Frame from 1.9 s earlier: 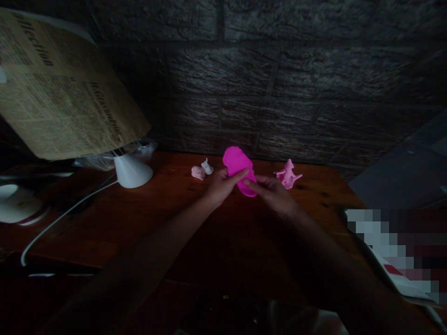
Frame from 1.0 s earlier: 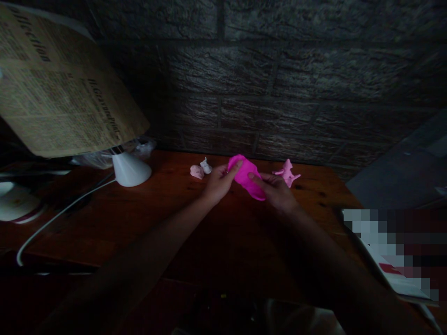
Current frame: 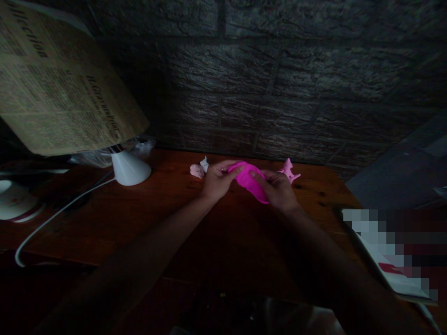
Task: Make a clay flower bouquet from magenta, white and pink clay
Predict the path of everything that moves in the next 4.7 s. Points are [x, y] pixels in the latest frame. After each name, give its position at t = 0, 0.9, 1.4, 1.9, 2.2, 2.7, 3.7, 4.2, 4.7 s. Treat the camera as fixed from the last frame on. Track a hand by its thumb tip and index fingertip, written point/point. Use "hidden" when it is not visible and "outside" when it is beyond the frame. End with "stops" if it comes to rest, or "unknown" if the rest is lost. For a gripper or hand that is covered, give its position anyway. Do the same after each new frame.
magenta clay piece: [250, 181] [251, 185] [252, 190] [251, 185] [250, 183] [251, 171] [250, 185] [248, 188] [249, 191]
left hand: [244, 168]/[244, 164] [247, 170]/[249, 169] [250, 177]/[249, 172] [248, 176]/[246, 163] [247, 176]/[246, 174] [243, 169]/[243, 170] [252, 180]/[253, 181] [252, 180]/[252, 183] [256, 184]/[256, 183]
right hand: [248, 174]/[246, 179] [245, 176]/[245, 180] [245, 180]/[244, 182] [244, 181]/[250, 193] [243, 184]/[246, 186] [254, 170]/[254, 177] [253, 172]/[251, 174] [253, 170]/[249, 173] [254, 169]/[251, 166]

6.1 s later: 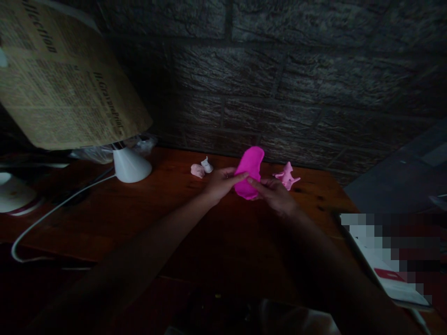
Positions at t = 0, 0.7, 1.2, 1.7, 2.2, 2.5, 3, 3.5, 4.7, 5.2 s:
magenta clay piece: [249, 172] [245, 181] [242, 189] [245, 181] [246, 184] [247, 188] [250, 190] [250, 189] [253, 186] [254, 187]
left hand: [249, 174]/[249, 174] [250, 172]/[250, 175] [247, 168]/[249, 171] [247, 172]/[241, 172] [248, 172]/[246, 173] [247, 170]/[248, 170] [245, 165]/[245, 178] [243, 163]/[247, 170] [250, 172]/[251, 171] [250, 175]/[249, 181]
right hand: [245, 181]/[243, 188] [243, 183]/[239, 201] [242, 181]/[245, 201] [249, 177]/[247, 177] [246, 180]/[245, 179] [245, 181]/[243, 181] [246, 180]/[242, 183] [246, 180]/[241, 181] [250, 175]/[248, 177] [251, 176]/[249, 177]

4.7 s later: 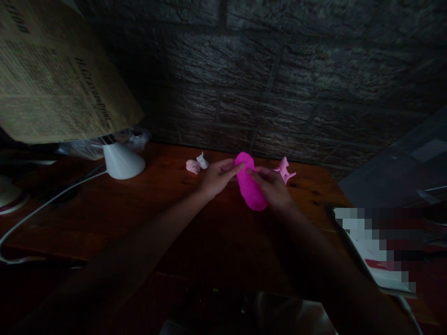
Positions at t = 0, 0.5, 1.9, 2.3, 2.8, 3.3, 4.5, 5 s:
magenta clay piece: [250, 181] [250, 182] [250, 174] [251, 174] [248, 180] [249, 177] [253, 170] [266, 164]
left hand: [246, 168]/[248, 166] [247, 171]/[245, 176] [248, 171]/[249, 173] [250, 173]/[247, 178] [244, 169]/[244, 170] [244, 166]/[241, 164] [260, 184]/[255, 187] [257, 182]/[252, 184]
right hand: [246, 170]/[244, 172] [247, 171]/[245, 173] [248, 171]/[248, 169] [252, 167]/[250, 168] [247, 170]/[246, 174] [249, 171]/[250, 174] [253, 167]/[253, 162] [264, 157]/[261, 163]

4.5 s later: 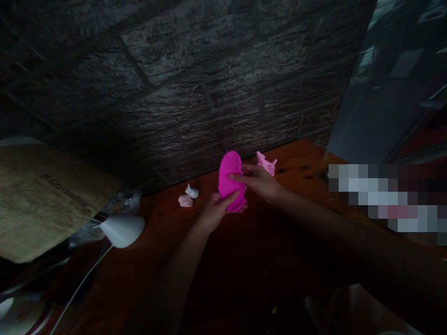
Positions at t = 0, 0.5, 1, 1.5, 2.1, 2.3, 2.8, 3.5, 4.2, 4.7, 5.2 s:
magenta clay piece: [231, 181] [241, 170] [242, 169] [238, 173] [232, 186] [233, 197] [232, 200] [233, 207] [235, 202] stops
left hand: [242, 192]/[243, 195] [240, 190]/[239, 193] [241, 190]/[240, 188] [243, 192]/[242, 190] [232, 188]/[228, 178] [229, 184]/[226, 176] [225, 184]/[222, 177] [224, 181]/[223, 181] [226, 184]/[221, 179] [226, 185]/[220, 180] [226, 189]/[221, 179]
right hand: [227, 180]/[228, 175] [233, 167]/[236, 171] [233, 166]/[237, 170] [231, 170]/[237, 174] [227, 173]/[230, 175] [225, 181]/[227, 181] [227, 179]/[225, 177] [226, 181]/[218, 180] [228, 185]/[223, 181] [225, 181]/[224, 183] [225, 181]/[226, 185]

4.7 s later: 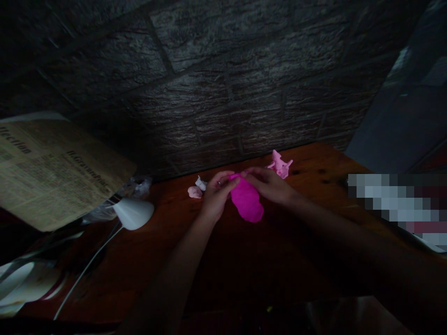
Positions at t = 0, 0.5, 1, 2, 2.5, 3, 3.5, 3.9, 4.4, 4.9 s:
magenta clay piece: [246, 197] [245, 196] [240, 192] [230, 180] [233, 181] [233, 180] [234, 185] [238, 179] [243, 177] [228, 172]
left hand: [240, 180]/[234, 175] [239, 184]/[235, 174] [240, 182]/[232, 171] [239, 179]/[227, 166] [246, 184]/[237, 167] [241, 183]/[232, 162] [244, 186]/[232, 162] [247, 185]/[231, 163] [246, 185]/[236, 166] [226, 171]/[230, 171]
right hand: [239, 176]/[236, 178] [239, 176]/[238, 180] [241, 182]/[237, 176] [241, 183]/[238, 174] [237, 188]/[239, 177] [237, 188]/[238, 176] [238, 193]/[234, 179] [240, 188]/[239, 175] [240, 186]/[241, 173] [237, 182]/[237, 173]

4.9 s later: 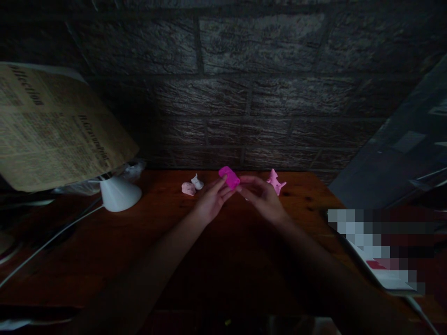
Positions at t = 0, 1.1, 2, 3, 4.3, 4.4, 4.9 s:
magenta clay piece: [230, 178] [239, 178] [236, 183] [235, 186] [242, 188] [242, 188] [234, 183]
left hand: [228, 176]/[231, 177] [242, 191]/[237, 178] [240, 188]/[239, 182] [244, 193]/[240, 180] [243, 198]/[245, 178] [243, 198]/[246, 178] [242, 192]/[238, 177]
right hand: [237, 189]/[237, 181] [243, 183]/[239, 181] stops

